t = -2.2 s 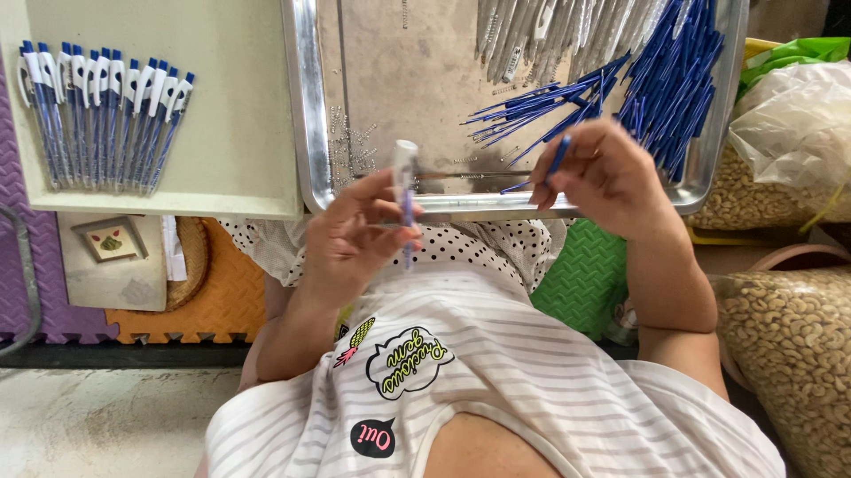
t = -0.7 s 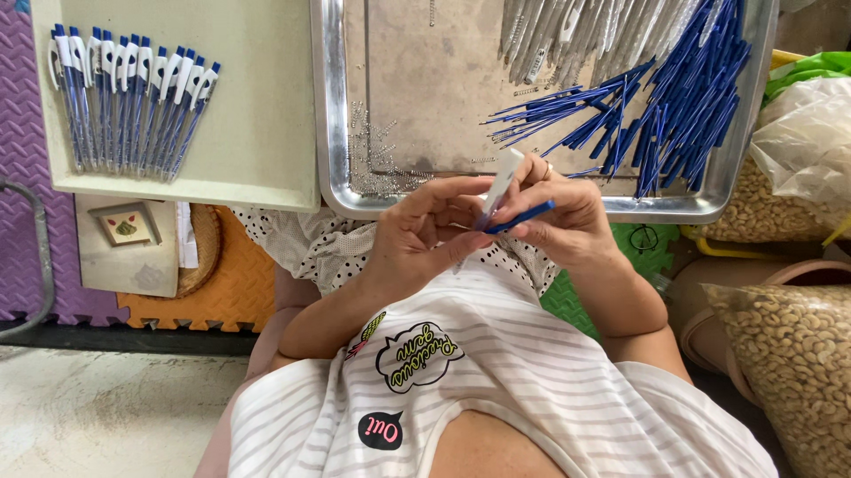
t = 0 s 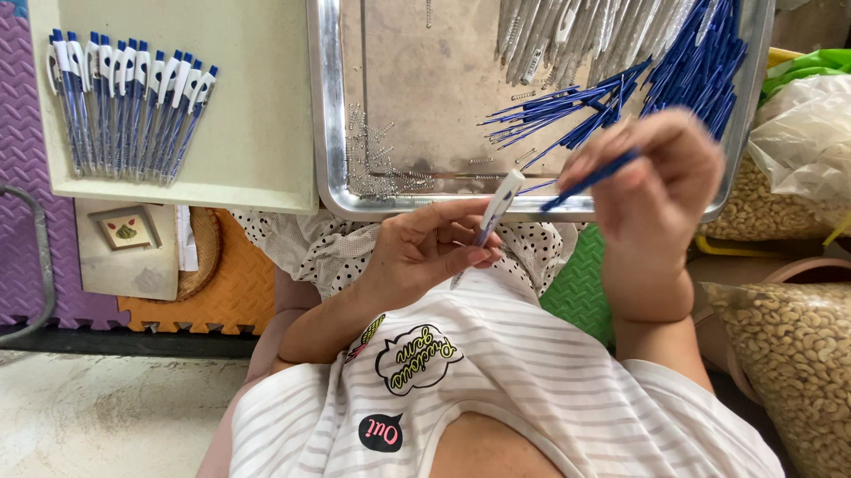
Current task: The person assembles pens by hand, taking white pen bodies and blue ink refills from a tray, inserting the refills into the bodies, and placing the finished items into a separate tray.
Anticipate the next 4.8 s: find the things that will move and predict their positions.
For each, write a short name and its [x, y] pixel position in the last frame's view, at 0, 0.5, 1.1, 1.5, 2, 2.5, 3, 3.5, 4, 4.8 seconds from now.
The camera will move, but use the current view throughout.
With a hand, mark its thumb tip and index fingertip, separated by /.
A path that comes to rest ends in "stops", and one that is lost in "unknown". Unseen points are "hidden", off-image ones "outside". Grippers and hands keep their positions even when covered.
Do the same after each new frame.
white and clear pen body: [488, 226] [495, 240] [495, 240] [493, 240] [493, 251] [496, 234] [488, 218] [480, 189] [477, 194] [472, 182]
blue pen plunger: [589, 181] [579, 158] [558, 157] [554, 160] [558, 180] [551, 176] [537, 155] [516, 136] [515, 139] [505, 135]
left hand: [480, 260]/[489, 202] [489, 272]/[500, 219] [487, 274]/[501, 219] [486, 270]/[500, 217] [480, 280]/[502, 230] [482, 263]/[499, 210] [479, 245]/[494, 201] [475, 222]/[481, 176] [477, 217]/[481, 175] [464, 207]/[467, 163]
right hand: [617, 171]/[610, 156] [611, 144]/[609, 120] [565, 153]/[565, 132] [557, 167]/[552, 147] [563, 188]/[551, 169] [549, 191]/[538, 166] [541, 129]/[447, 193] [489, 196]/[432, 135] [500, 131]/[419, 125] [445, 204]/[453, 113]

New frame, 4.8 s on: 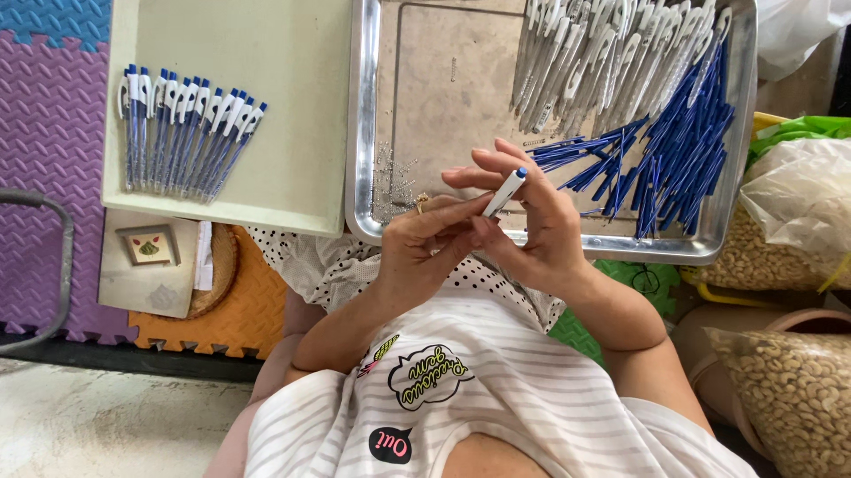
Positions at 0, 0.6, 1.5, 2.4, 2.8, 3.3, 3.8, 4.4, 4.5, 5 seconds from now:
white and clear pen body: [492, 210] [486, 214] [483, 206] [250, 136] [262, 146] stops
blue pen plunger: [521, 173] [522, 162] [519, 168] [275, 100] [286, 104] stops
thin blue ink refill: hidden hidden [564, 211] [564, 211] [558, 203] [612, 186] [696, 195] [722, 200] [736, 202] [738, 197]
small metal spring: hidden hidden hidden hidden hidden hidden hidden [528, 172] [527, 215] [540, 236]
left hand: [481, 234]/[485, 196] [479, 240]/[477, 205] [481, 225]/[478, 200] [244, 153]/[240, 141] [298, 162]/[296, 158] [462, 196]/[468, 190] [521, 134]/[521, 134] [521, 184]/[519, 185] [514, 218]/[519, 214] [521, 241]/[529, 234]
right hand: [466, 229]/[479, 151] [553, 145]/[458, 207] [459, 213]/[451, 157] [638, 204]/[630, 180] [574, 212]/[576, 203] [592, 200]/[598, 193] [691, 209]/[678, 202] [696, 216]/[682, 202] [701, 223]/[685, 208] [652, 239]/[631, 227]

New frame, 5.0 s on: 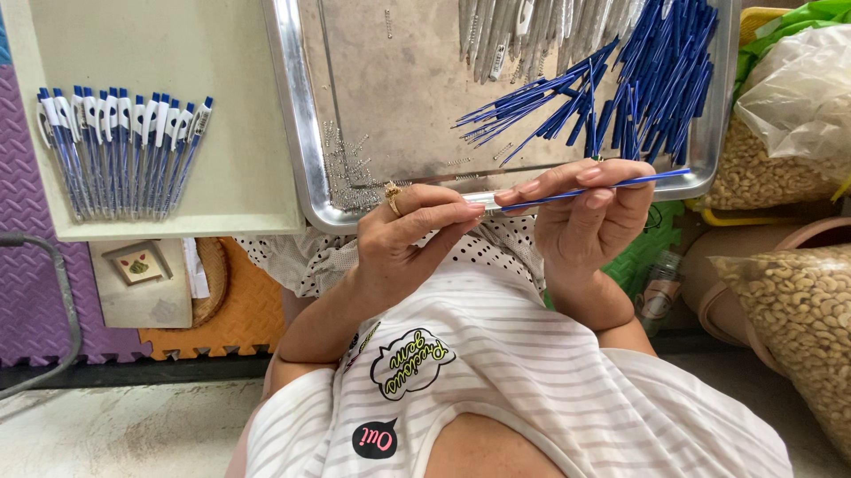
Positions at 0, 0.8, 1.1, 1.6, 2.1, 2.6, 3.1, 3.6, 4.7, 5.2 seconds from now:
thin blue ink refill: [596, 190] [555, 178] [601, 173] [579, 176] [547, 166] [536, 174] [511, 153] [477, 174] [313, 270] [314, 269]
small metal spring: [491, 208] hidden hidden hidden [500, 188] [481, 202] [475, 187] hidden hidden hidden
white and clear pen body: hidden hidden hidden outside [426, 244] [432, 253] [435, 241] [431, 231] [308, 262] [309, 258]
left hand: [472, 216]/[477, 209] [502, 158]/[501, 123] [481, 0]/outside [470, 0]/outside [424, 248]/[457, 200] [429, 257]/[466, 212] [440, 247]/[466, 198] [434, 234]/[456, 184] [310, 272]/[312, 219] [309, 269]/[312, 219]
right hand: [610, 195]/[590, 182] [543, 159]/[533, 156] [591, 157]/[587, 151] [579, 157]/[574, 150] [579, 140]/[562, 137] [554, 156]/[543, 149] [505, 139]/[495, 131] [465, 163]/[473, 118] [480, 157]/[478, 154] [521, 143]/[521, 138]

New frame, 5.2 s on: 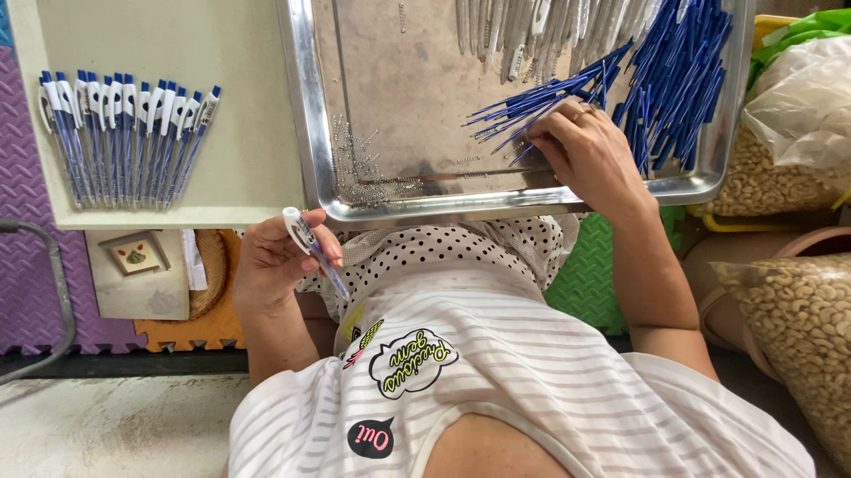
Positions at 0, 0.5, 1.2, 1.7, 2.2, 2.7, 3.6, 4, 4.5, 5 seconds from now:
thin blue ink refill: [326, 266] [327, 264] [337, 266] [369, 265] [385, 264] [437, 232] [464, 243] [452, 237] [464, 253] [469, 263]
white and clear pen body: [318, 254] [319, 252] [330, 255] [366, 254] [382, 253] [434, 216] [462, 228] [448, 215] [463, 238] [468, 250]
blue pen plunger: hidden [580, 93] [588, 95] [584, 100] [553, 160] [492, 213] [477, 220] [457, 198] [528, 219] [523, 220]
thin blue ink refill: [529, 149] [527, 167] [552, 159] stops
left hand: [318, 265]/[322, 214] [320, 264]/[322, 214] [328, 269]/[335, 220] [363, 266]/[374, 222] [382, 265]/[398, 220] [440, 232]/[448, 177] [468, 239]/[465, 184] [453, 216]/[447, 171] [476, 248]/[482, 201] [474, 262]/[485, 212]
right hand: [533, 143]/[534, 138] [548, 164]/[548, 158] [588, 105]/[600, 88] [588, 108]/[595, 93] [561, 181]/[555, 155] [514, 227]/[500, 210] [489, 210]/[477, 184] [459, 226]/[469, 239] [560, 221]/[558, 224] [555, 214]/[555, 195]

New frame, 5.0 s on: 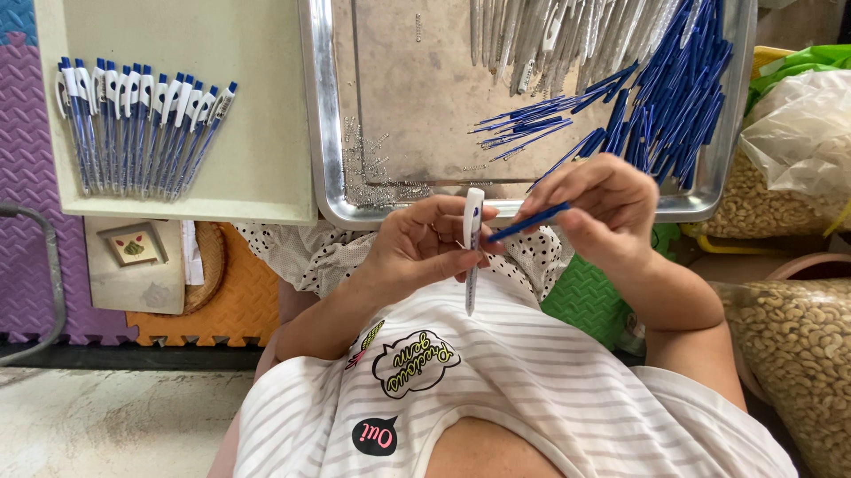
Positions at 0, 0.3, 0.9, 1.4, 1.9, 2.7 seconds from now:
thin blue ink refill: [472, 263] [457, 260] [463, 272] [468, 288] [469, 285] [470, 277]
white and clear pen body: [472, 250] [454, 245] [467, 257] [474, 278] [476, 275] [478, 263]
blue pen plunger: [528, 222] [495, 230] [535, 218] [558, 194] [531, 194] [535, 185]
left hand: [478, 261]/[490, 213] [464, 259]/[478, 224] [472, 272]/[489, 223] [467, 293]/[495, 248] [472, 289]/[500, 243] [479, 271]/[502, 229]
right hand: [559, 218]/[560, 201] [522, 238]/[520, 220] [541, 217]/[545, 187] [579, 183]/[573, 157] [530, 197]/[525, 171] [525, 201]/[524, 190]

